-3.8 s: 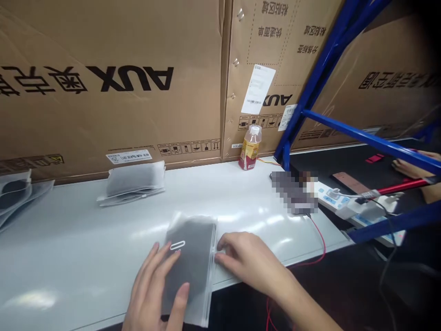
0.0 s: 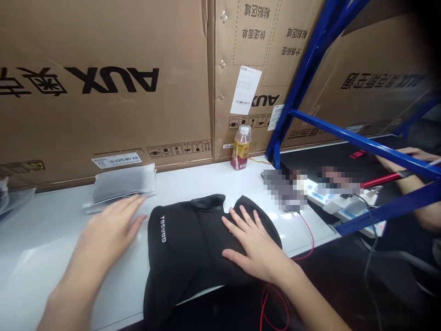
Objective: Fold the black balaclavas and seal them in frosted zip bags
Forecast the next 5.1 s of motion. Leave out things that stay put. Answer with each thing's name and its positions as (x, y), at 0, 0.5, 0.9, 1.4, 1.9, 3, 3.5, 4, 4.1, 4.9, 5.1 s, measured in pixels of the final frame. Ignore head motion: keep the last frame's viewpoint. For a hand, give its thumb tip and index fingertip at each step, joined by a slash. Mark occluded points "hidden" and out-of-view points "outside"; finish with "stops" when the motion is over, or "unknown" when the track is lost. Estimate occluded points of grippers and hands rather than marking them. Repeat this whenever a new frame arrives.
plain black balaclava: (124, 183) (126, 185) (162, 233) (166, 242) (184, 249) (195, 249) (206, 241) (210, 234) (222, 230) (229, 240) (231, 249)
frosted zip bag: (124, 182) (126, 183) (161, 231) (166, 240) (185, 250) hidden hidden (31, 293) stops
left hand: (142, 213)/(143, 198) (94, 200)/(100, 192) (169, 279)/(182, 267) unknown
right hand: (224, 252)/(222, 219) (226, 250)/(223, 220) (195, 256)/(185, 251) (195, 239)/(196, 243) (218, 235)/(220, 238) (209, 241)/(206, 231) (203, 271)/(197, 235) (229, 226)/(230, 207) (243, 218)/(243, 198) (252, 229)/(247, 228) (259, 228)/(261, 229)

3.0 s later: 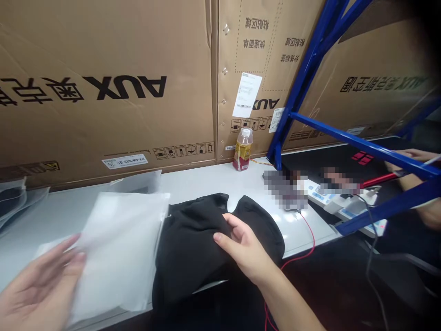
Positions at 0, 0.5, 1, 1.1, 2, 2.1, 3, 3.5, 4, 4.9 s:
plain black balaclava: (200, 239) (210, 234) (214, 227) (225, 224) (233, 233) (235, 242) (215, 253) (223, 238) (232, 220) (232, 220)
right hand: (213, 233)/(209, 226) (207, 263)/(201, 230) (231, 219)/(232, 203) (245, 213)/(244, 195) (253, 225)/(249, 222) (260, 224)/(262, 225) (261, 241)/(250, 227) (264, 212)/(257, 199) (236, 230)/(231, 207) (250, 233)/(239, 225)

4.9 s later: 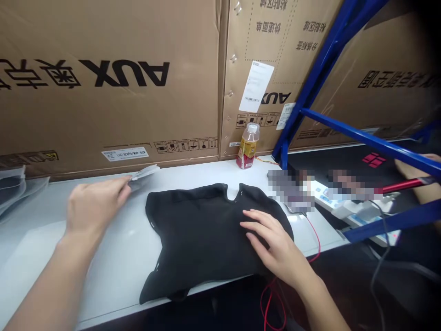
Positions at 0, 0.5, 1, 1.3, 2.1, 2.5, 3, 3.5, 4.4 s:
thin shiny black balaclava: (138, 181) (189, 257) (187, 258) (182, 254) (186, 239) (185, 240) (187, 244) (185, 243) (189, 237)
frosted zip bag with label: (136, 179) (186, 258) (186, 262) (181, 257) (185, 242) stops
left hand: (127, 188)/(127, 181) (200, 231)/(202, 230) (214, 210)/(207, 216) (198, 195)/(194, 205) (200, 247)/(208, 218) (199, 249)/(207, 219) (202, 242)/(209, 217) (193, 235)/(200, 213) (189, 233)/(189, 211)
right hand: (253, 235)/(241, 226) (212, 230)/(212, 242) (210, 235)/(214, 252) (201, 246)/(208, 266) (203, 244)/(210, 270) (206, 252)/(215, 274) (205, 267)/(218, 291) (208, 236)/(203, 226) (200, 235)/(198, 236)

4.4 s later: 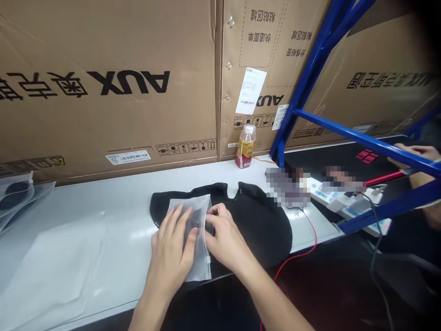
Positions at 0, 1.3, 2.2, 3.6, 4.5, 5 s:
thin shiny black balaclava: (193, 232) (231, 225) (206, 224) (231, 235) (220, 238) (213, 238)
frosted zip bag with label: (189, 239) (64, 261) stops
left hand: (193, 229)/(191, 209) (164, 258)/(168, 240) (172, 249)/(180, 225) (211, 221)/(212, 190) (204, 214)/(203, 193) (182, 211)/(185, 203)
right hand: (203, 230)/(201, 231) (230, 244)/(225, 220) (252, 219)/(251, 202) (267, 218)/(261, 192) (241, 223)/(231, 203) (241, 222)/(239, 204)

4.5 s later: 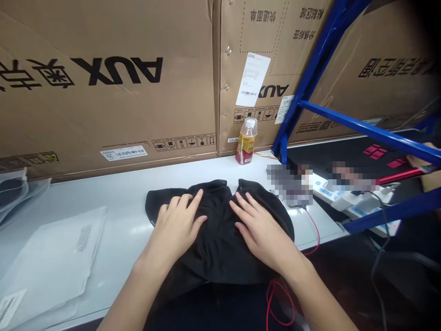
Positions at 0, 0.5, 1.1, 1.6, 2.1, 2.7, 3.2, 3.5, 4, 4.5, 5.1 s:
thin shiny black balaclava: (217, 239) (209, 239) (210, 231) (218, 238) (218, 238) (218, 238) (229, 239) (227, 241) (213, 236) (209, 240) (219, 239)
left hand: (200, 213)/(200, 191) (178, 209)/(182, 200) (186, 214)/(186, 195) (196, 248)/(195, 216) (204, 251)/(205, 221) (205, 251)/(204, 221) (214, 250)/(214, 220) unknown
right hand: (239, 222)/(229, 202) (240, 221)/(238, 202) (228, 210)/(221, 190) (233, 226)/(236, 203) (240, 216)/(241, 199) (240, 219)/(239, 201) (260, 197)/(258, 193) (261, 220)/(255, 225) (226, 193)/(220, 188) (236, 216)/(229, 215) (287, 259)/(264, 252)

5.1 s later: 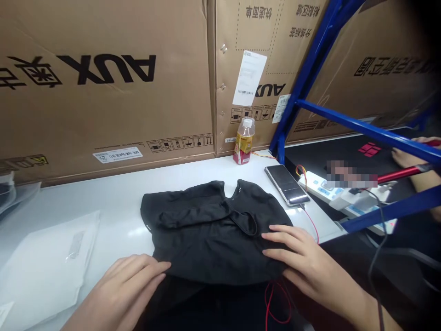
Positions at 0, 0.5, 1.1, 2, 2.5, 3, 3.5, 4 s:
thin shiny black balaclava: (217, 244) (214, 234) (208, 233) (225, 230) (231, 229) (200, 233) (201, 226) (200, 226)
left hand: (159, 285)/(167, 272) (164, 267)/(168, 262) (180, 250)/(185, 236) (220, 244)/(223, 218) (220, 244)/(222, 215) (186, 248)/(191, 221) (214, 262)/(223, 232) (175, 239)/(184, 236)
right hand: (287, 261)/(263, 255) (269, 224)/(268, 232) (246, 238)/(236, 224) (253, 226)/(250, 209) (262, 215)/(267, 206) (230, 251)/(212, 230) (231, 224)/(239, 227) (196, 266)/(191, 235)

